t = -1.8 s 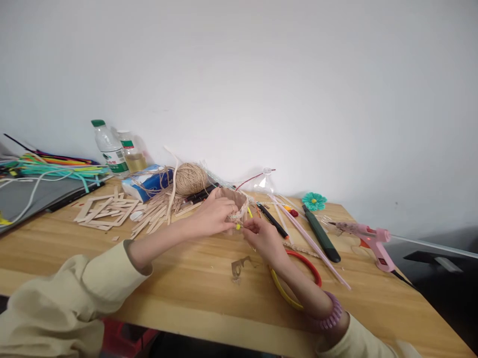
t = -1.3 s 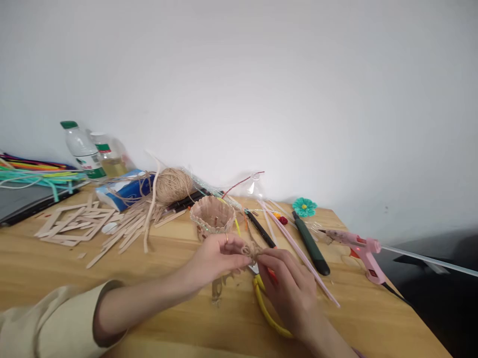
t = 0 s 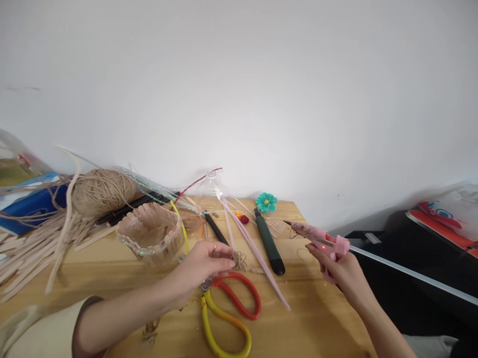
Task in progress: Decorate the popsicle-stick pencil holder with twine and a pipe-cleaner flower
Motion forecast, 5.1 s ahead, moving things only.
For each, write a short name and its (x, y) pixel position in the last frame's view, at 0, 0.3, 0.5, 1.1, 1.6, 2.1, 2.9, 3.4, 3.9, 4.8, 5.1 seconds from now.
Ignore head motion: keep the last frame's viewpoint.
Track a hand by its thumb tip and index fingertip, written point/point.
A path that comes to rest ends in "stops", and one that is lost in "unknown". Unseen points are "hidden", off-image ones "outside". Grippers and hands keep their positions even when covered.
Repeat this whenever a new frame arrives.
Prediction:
popsicle-stick pencil holder: (151, 234) (151, 234) (151, 234) (151, 234) (151, 234) (151, 234) (151, 234) (151, 234) (151, 234) (152, 237) (145, 245)
twine flower with yellow center: (240, 261) (242, 257) (244, 261) (241, 261) (241, 262) (240, 259) (234, 265) (230, 307) outside (148, 283) (131, 265)
pink hot glue gun: (324, 244) (327, 285) (315, 294) (306, 297) (305, 296) (338, 301) (308, 242) (304, 249) stops
left hand: (239, 265)/(235, 256) (245, 262)/(234, 258) (244, 260)/(238, 261) (241, 257)/(234, 261) (240, 259)/(234, 263) (237, 255)/(233, 260) (233, 261)/(228, 266) (225, 304)/(220, 303) outside (130, 258)/(134, 251) (122, 265)/(135, 253)
right hand: (305, 247)/(310, 260) (299, 283)/(290, 270) (290, 295)/(278, 272) (287, 299)/(277, 275) (283, 299)/(273, 276) (307, 296)/(299, 287) (299, 246)/(307, 249) (267, 314)/(262, 310) outside (136, 297)/(157, 292) (119, 282)/(145, 282)

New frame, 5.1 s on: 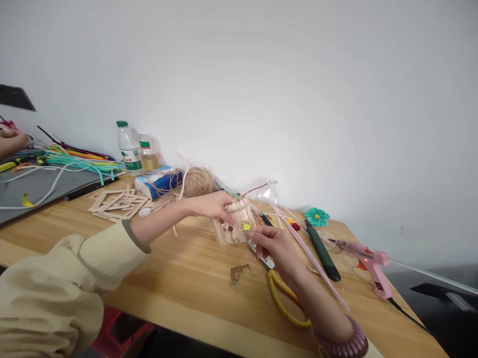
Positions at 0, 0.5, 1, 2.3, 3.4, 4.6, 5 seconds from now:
twine flower with yellow center: (246, 227) (244, 220) (242, 217) (239, 216) (242, 219) (237, 212) (233, 217)
left hand: (237, 226)/(238, 223) (235, 229)/(235, 226) (234, 229)/(234, 224) (223, 214)/(231, 214) (223, 215)/(232, 217) (219, 209)/(227, 210) (217, 211)/(226, 213)
right hand: (245, 232)/(250, 241) (243, 225)/(246, 234) (242, 223)/(247, 234) (240, 221)/(252, 230) (245, 223)/(242, 220) (260, 213)/(265, 200) (305, 202)/(311, 207)

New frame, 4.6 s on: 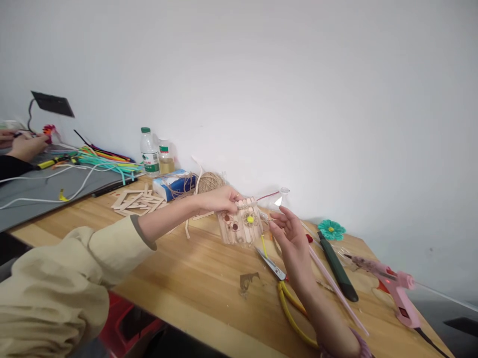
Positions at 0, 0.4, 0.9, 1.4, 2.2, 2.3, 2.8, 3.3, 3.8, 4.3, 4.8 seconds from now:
popsicle-stick pencil holder: (240, 222) (240, 222) (249, 222) (250, 227) (251, 231) (250, 230) (246, 235) (241, 234) (242, 233) (242, 230) (241, 236)
twine flower with yellow center: (250, 219) (246, 223) (247, 229) (252, 238) (276, 232) (275, 230) (256, 234) (254, 230) (256, 231) (253, 230) (248, 236)
left hand: (232, 214)/(240, 216) (230, 217)/(239, 219) (231, 221)/(243, 225) (235, 229)/(243, 234) (236, 226)/(248, 229) (236, 227)/(248, 228) (236, 230)/(248, 230) (238, 228)/(251, 229) (237, 227)/(249, 228) (235, 227)/(247, 226) (230, 232)/(244, 229)
right hand: (273, 222)/(278, 209) (321, 214)/(327, 219) (300, 225)/(290, 236) (264, 230)/(263, 245) (286, 220)/(282, 234) (285, 220)/(281, 232) (261, 224)/(259, 231) (261, 234)/(255, 234) (261, 231)/(261, 237) (264, 226)/(272, 225) (267, 233)/(277, 222)

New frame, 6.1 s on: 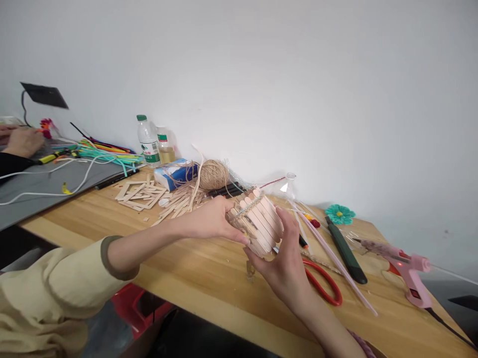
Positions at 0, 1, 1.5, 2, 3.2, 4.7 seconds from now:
popsicle-stick pencil holder: (255, 223) (256, 232) (261, 235) (258, 237) (252, 237) (239, 229)
twine flower with yellow center: hidden (255, 233) (261, 234) (260, 237) (260, 239) (265, 239)
left hand: (250, 245)/(252, 232) (259, 245)/(259, 238) (265, 249)/(265, 239) (264, 255)/(265, 242) (248, 230)/(252, 235) (235, 234)/(229, 210)
right hand: (251, 241)/(276, 206) (262, 238)/(261, 224) (306, 220)/(303, 233) (285, 245)/(288, 209) (251, 259)/(274, 212) (281, 247)/(273, 242)

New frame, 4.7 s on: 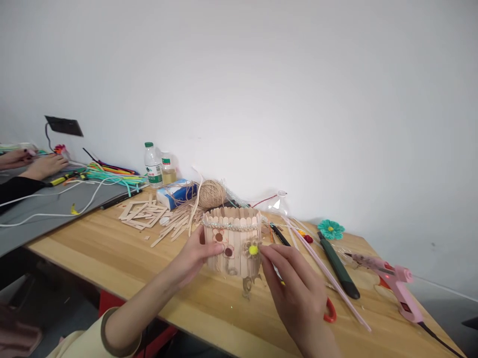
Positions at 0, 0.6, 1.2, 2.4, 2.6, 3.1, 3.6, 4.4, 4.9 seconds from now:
popsicle-stick pencil holder: (232, 242) (229, 235) (232, 243) (235, 253) (236, 256) (236, 255) (231, 243) stops
twine flower with yellow center: (253, 250) (248, 237) (253, 245) (252, 266) (253, 266) (255, 265) (255, 255) (263, 256) (258, 258)
left hand: (228, 246)/(223, 225) (223, 235)/(219, 220) (226, 241)/(222, 225) (224, 259)/(226, 233) (225, 261)/(226, 236) (227, 261)/(226, 234) (224, 251)/(219, 225) (231, 250)/(224, 215) (231, 251)/(225, 219)
right hand: (266, 255)/(258, 250) (294, 250)/(289, 254) (268, 252)/(260, 247) (252, 260)/(264, 221) (250, 261)/(264, 220) (257, 260)/(269, 222) (273, 258)/(284, 218) (262, 255)/(259, 251) (265, 247)/(262, 256)

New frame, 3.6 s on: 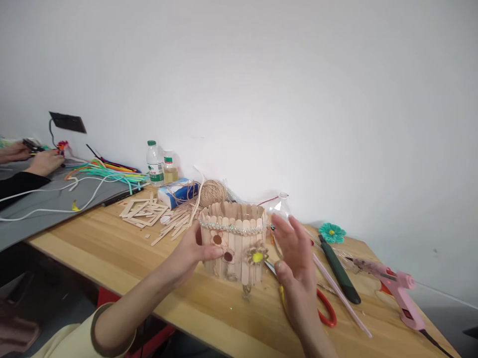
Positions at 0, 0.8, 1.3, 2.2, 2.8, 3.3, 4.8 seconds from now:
popsicle-stick pencil holder: (233, 244) (237, 244) (236, 244) (236, 251) (229, 241) (224, 223) (228, 230)
twine flower with yellow center: (257, 257) (265, 258) (260, 259) (256, 257) (244, 243) (237, 222) (244, 245)
left hand: (226, 251)/(221, 225) (233, 251)/(226, 215) (232, 252)/(226, 220) (227, 248)/(228, 231) (221, 236)/(223, 227) (217, 221)/(219, 215) (221, 244)/(214, 211)
right hand: (276, 261)/(287, 220) (264, 256)/(261, 253) (267, 249)/(265, 257) (275, 251)/(257, 245) (333, 253)/(333, 260) (292, 267)/(290, 281) (270, 309)/(272, 317)

